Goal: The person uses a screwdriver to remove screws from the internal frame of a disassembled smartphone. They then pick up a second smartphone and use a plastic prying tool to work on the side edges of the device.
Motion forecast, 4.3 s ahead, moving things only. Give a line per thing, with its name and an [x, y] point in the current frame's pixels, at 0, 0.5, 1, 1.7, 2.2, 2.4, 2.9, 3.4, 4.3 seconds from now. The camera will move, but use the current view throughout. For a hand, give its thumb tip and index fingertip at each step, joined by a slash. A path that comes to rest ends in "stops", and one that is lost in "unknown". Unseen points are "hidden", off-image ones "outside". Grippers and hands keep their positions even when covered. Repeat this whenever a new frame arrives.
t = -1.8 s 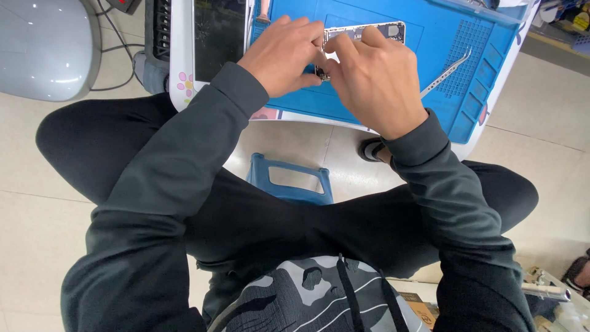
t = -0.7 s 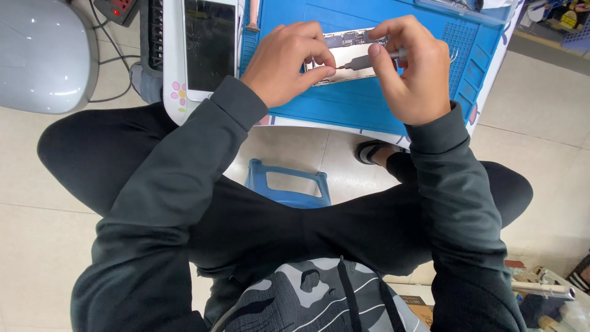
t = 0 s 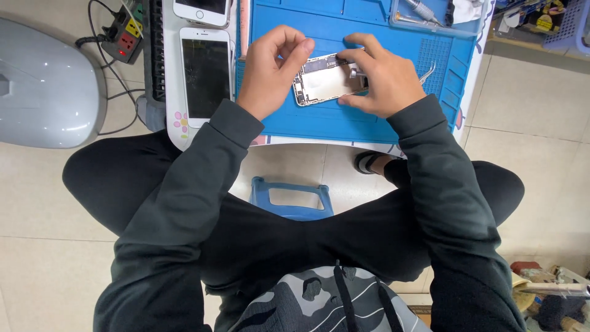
opened smartphone frame: [332, 77] [352, 81] [342, 93] stops
silver precision screwdriver: [360, 77] [371, 93] [365, 106] [430, 54] [399, 32] [383, 43] [372, 47] [371, 48] [359, 54]
left hand: [309, 43]/[306, 54] [319, 43]/[317, 59] [338, 74]/[329, 78] [310, 68]/[306, 57] [345, 99]/[332, 55] [347, 101]/[334, 55] [347, 102]/[338, 57] [347, 102]/[336, 58] [345, 102]/[336, 62]
right hand: [339, 102]/[341, 53] [340, 107]/[379, 91] [334, 108]/[358, 86] [415, 48]/[416, 52] [387, 32]/[390, 27] [373, 42]/[372, 41] [358, 49]/[361, 47] [358, 51]/[361, 46] [351, 51]/[359, 30]

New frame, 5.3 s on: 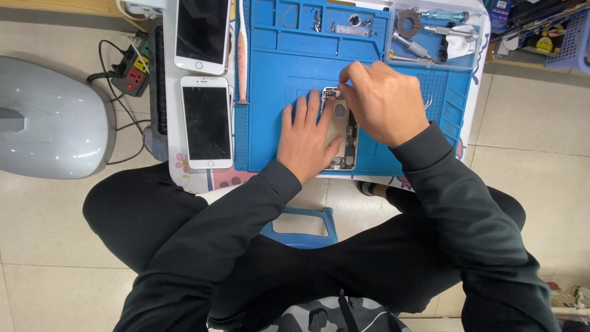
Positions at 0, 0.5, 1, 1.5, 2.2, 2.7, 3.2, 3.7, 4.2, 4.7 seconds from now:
silver precision screwdriver: hidden hidden [356, 95] [349, 94] [386, 72] [388, 76] [375, 79] [365, 88] [361, 87] [359, 88]
right hand: [345, 81]/[352, 82] [356, 92]/[349, 83] [348, 89]/[353, 82] [351, 95]/[352, 89] [370, 69]/[392, 53] [382, 67]/[395, 57] [362, 72]/[369, 76] [348, 80]/[361, 85] [349, 79]/[361, 83] [345, 81]/[358, 87]

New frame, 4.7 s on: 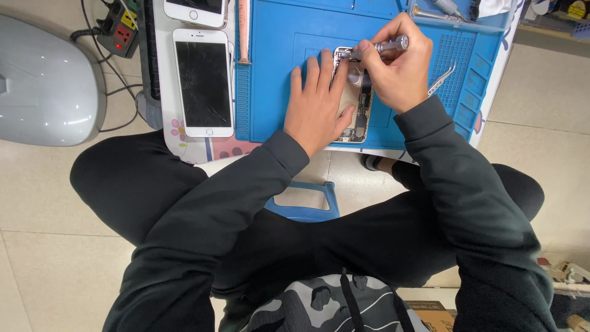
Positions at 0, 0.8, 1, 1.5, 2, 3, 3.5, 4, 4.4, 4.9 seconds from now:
silver precision screwdriver: [378, 48] [377, 50] [375, 51] hidden hidden hidden [401, 38] [376, 59] [368, 61] [365, 60]
left hand: [354, 105]/[343, 60] [353, 106]/[342, 63] [352, 106]/[341, 62] [352, 103]/[341, 62] [352, 103]/[340, 60] [354, 103]/[343, 58] [354, 106]/[345, 60] [353, 107]/[345, 60] [352, 109]/[341, 62] [314, 67]/[311, 55]
right hand: [362, 38]/[376, 46] [359, 41]/[374, 48] [357, 43]/[370, 49] [326, 37]/[350, 42] [342, 40]/[347, 30] [343, 34]/[336, 24] [398, 23]/[401, 29] [371, 61]/[369, 55] [359, 58]/[356, 56] [359, 61]/[355, 61]

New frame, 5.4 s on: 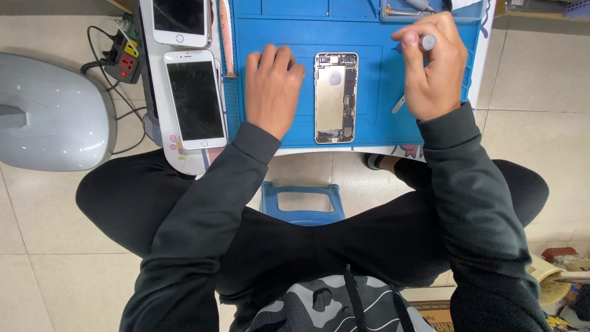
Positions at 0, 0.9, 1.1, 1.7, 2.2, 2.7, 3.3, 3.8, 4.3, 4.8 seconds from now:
silver precision screwdriver: [417, 44] [405, 54] [359, 58] [324, 64] [315, 66] [312, 67] [326, 58] [362, 45] [419, 77] [407, 80]
left hand: [291, 66]/[294, 80] [292, 76]/[290, 82] [297, 81]/[293, 73] [293, 84]/[280, 73] [290, 88]/[279, 73] [290, 87]/[279, 74] [290, 74]/[286, 63] [303, 62]/[302, 58] [348, 86]/[344, 79] [346, 89]/[340, 91]
right hand: [411, 31]/[396, 35] [391, 52]/[389, 50] [343, 60]/[343, 56] [308, 67]/[312, 60] [300, 70]/[303, 62] [298, 71]/[300, 64] [319, 59]/[318, 54] [354, 44]/[350, 39] [392, 78]/[404, 68] [379, 85]/[393, 74]

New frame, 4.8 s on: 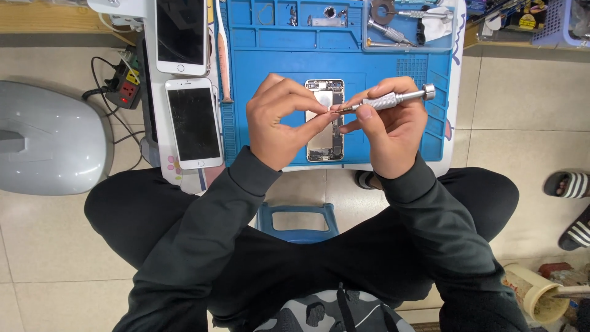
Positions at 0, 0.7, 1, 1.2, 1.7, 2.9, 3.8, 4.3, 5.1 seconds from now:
silver precision screwdriver: [385, 101] [380, 103] [380, 104] [379, 101] [379, 100] [347, 75] [336, 79] [331, 74] [321, 85]
left hand: [333, 110]/[327, 111] [330, 111]/[326, 112] [332, 110]/[326, 112] [330, 110]/[326, 110] [331, 109]/[327, 109] [307, 115]/[311, 91] [311, 113]/[314, 94] stops
right hand: [361, 106]/[373, 96] [354, 108]/[365, 100] [352, 107]/[364, 100] [353, 106]/[364, 100] [353, 104]/[363, 98] [332, 77]/[334, 78] [323, 84]/[325, 80] [317, 83]/[323, 58] [326, 69]/[322, 68]

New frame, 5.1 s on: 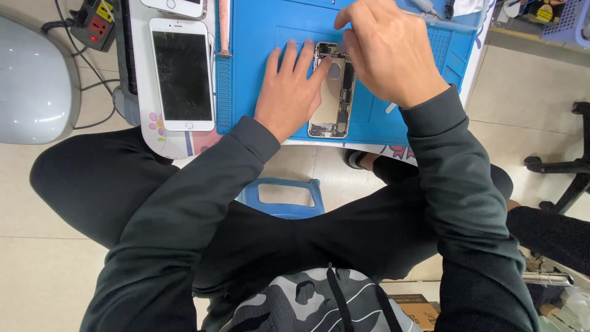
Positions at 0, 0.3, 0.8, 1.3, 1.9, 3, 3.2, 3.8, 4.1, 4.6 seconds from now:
right hand: [351, 27]/[347, 25] [342, 28]/[345, 26] [352, 32]/[342, 30] [343, 23]/[347, 26] [349, 30]/[338, 16] [344, 36]/[348, 31] [335, 32]/[348, 30] [345, 31]/[349, 30] [346, 32]/[340, 27] [346, 33]/[347, 25]

